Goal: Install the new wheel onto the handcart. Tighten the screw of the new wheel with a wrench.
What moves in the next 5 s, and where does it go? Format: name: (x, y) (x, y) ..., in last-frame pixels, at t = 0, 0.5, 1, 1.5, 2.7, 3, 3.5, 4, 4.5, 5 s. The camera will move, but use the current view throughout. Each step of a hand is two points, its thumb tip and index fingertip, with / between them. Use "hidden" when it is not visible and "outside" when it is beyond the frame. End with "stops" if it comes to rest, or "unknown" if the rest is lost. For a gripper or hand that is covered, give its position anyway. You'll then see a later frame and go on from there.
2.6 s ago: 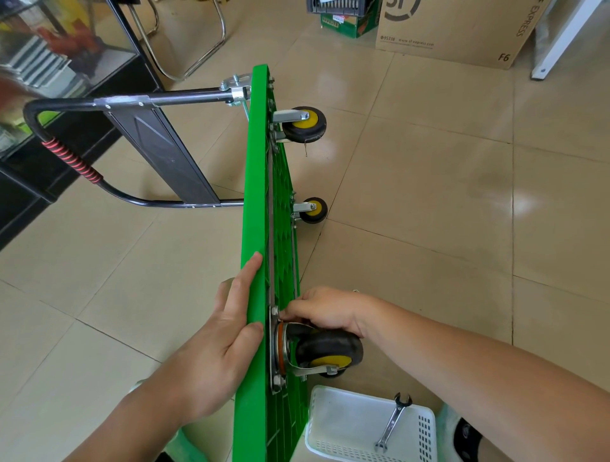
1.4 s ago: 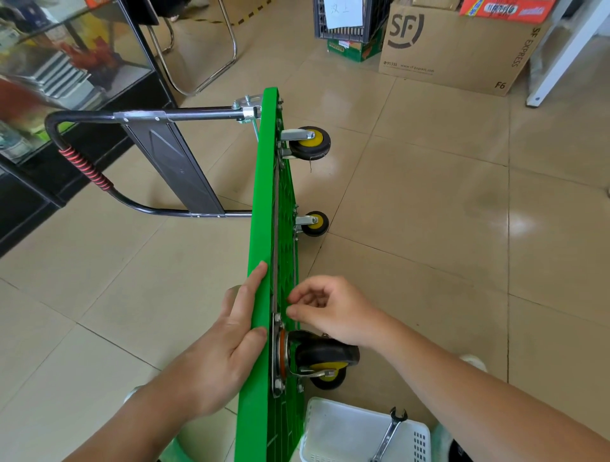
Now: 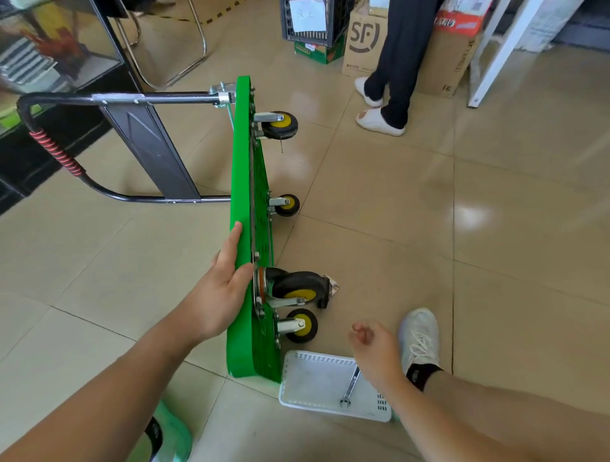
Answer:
silver open-ended wrench: (353, 383) (356, 377) (364, 331) (327, 233) (330, 175) (328, 191) (266, 212) (260, 209) (255, 208) (254, 207)
right hand: (350, 337)/(350, 336) (348, 378)/(351, 380) (358, 321)/(353, 325) (320, 239)/(308, 231) (349, 183)/(347, 171) (337, 162)/(331, 160) (266, 187)/(256, 186) (260, 188)/(245, 184) (248, 185)/(239, 178) (251, 183)/(246, 178)

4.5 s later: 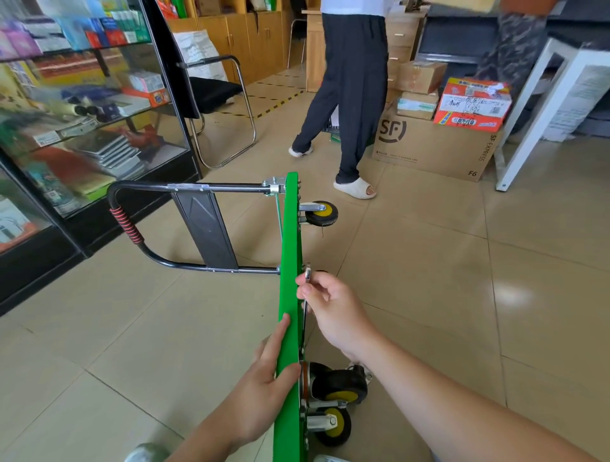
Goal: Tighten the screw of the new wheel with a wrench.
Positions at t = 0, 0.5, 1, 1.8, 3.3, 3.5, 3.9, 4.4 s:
silver open-ended wrench: (306, 307) (303, 302) (305, 313) (310, 314) (322, 302) (319, 353) (313, 365) (313, 362)
right hand: (301, 284)/(294, 278) (302, 280)/(297, 274) (300, 284)/(295, 290) (309, 294)/(307, 284) (322, 277)/(318, 271) (316, 335)/(313, 323) (308, 359)/(305, 347) (308, 350)/(307, 338)

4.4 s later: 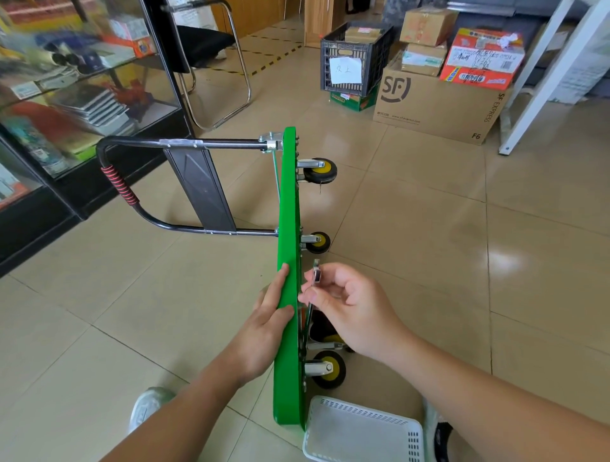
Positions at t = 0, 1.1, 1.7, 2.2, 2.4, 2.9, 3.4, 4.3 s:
silver open-ended wrench: (312, 303) (309, 294) (327, 296) (313, 327) (310, 319) (308, 342) (312, 347) (312, 372)
right hand: (306, 292)/(306, 280) (308, 270)/(306, 263) (331, 287)/(328, 272) (312, 330)/(308, 317) (304, 323)/(304, 311) (302, 346)/(300, 331) (308, 348)/(305, 330) (310, 366)/(304, 351)

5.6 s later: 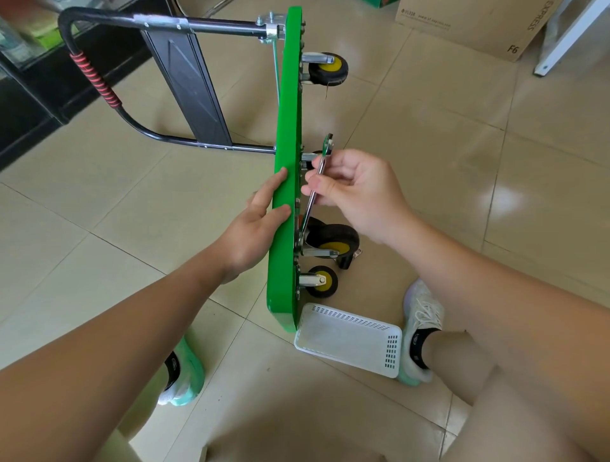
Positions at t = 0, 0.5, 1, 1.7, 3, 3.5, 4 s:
silver open-ended wrench: (315, 189) (332, 227) (312, 241) (321, 182) (310, 198) (307, 195) (323, 211)
right hand: (311, 183)/(311, 167) (324, 239)/(327, 220) (306, 244)/(305, 228) (320, 166)/(318, 154) (299, 204)/(304, 184) (302, 179)/(303, 169) (317, 222)/(320, 200)

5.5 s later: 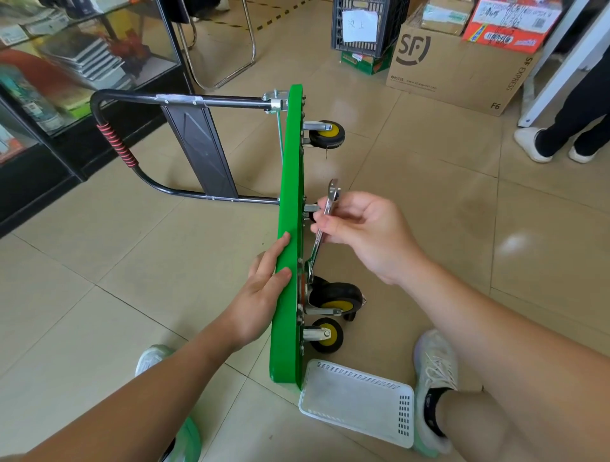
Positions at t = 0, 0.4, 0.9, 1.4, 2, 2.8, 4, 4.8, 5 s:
silver open-ended wrench: (321, 230) (319, 287) (307, 285) (308, 259) (325, 252) (310, 296) (324, 235) (310, 297) (304, 289)
right hand: (319, 223)/(319, 206) (314, 297)/(314, 276) (298, 295)/(297, 275) (304, 247)/(303, 234) (327, 242)/(327, 227) (302, 306)/(303, 286) (324, 220)/(325, 206) (301, 306)/(302, 288) (295, 300)/(295, 281)

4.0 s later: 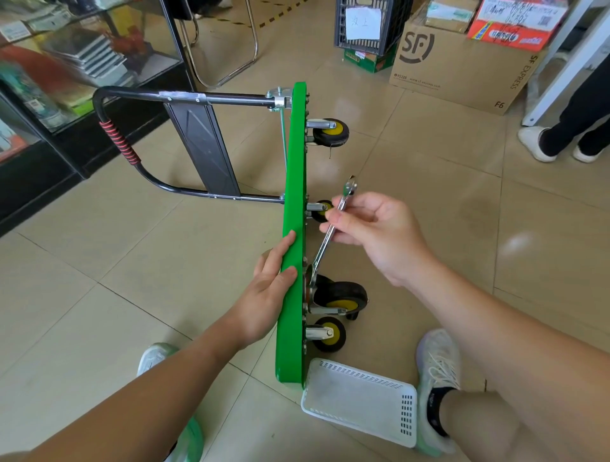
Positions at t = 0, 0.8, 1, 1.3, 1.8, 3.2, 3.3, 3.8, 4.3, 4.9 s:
silver open-ended wrench: (330, 233) (316, 296) (310, 288) (315, 262) (331, 246) (309, 290) (315, 277) (316, 260) (329, 279) (315, 287)
right hand: (330, 219)/(331, 205) (307, 306)/(308, 287) (301, 299)/(301, 280) (311, 245)/(311, 238) (330, 240)/(332, 220) (300, 300)/(301, 281) (304, 290)/(306, 269) (312, 247)/(313, 238) (324, 289)/(326, 268) (308, 297)/(308, 279)

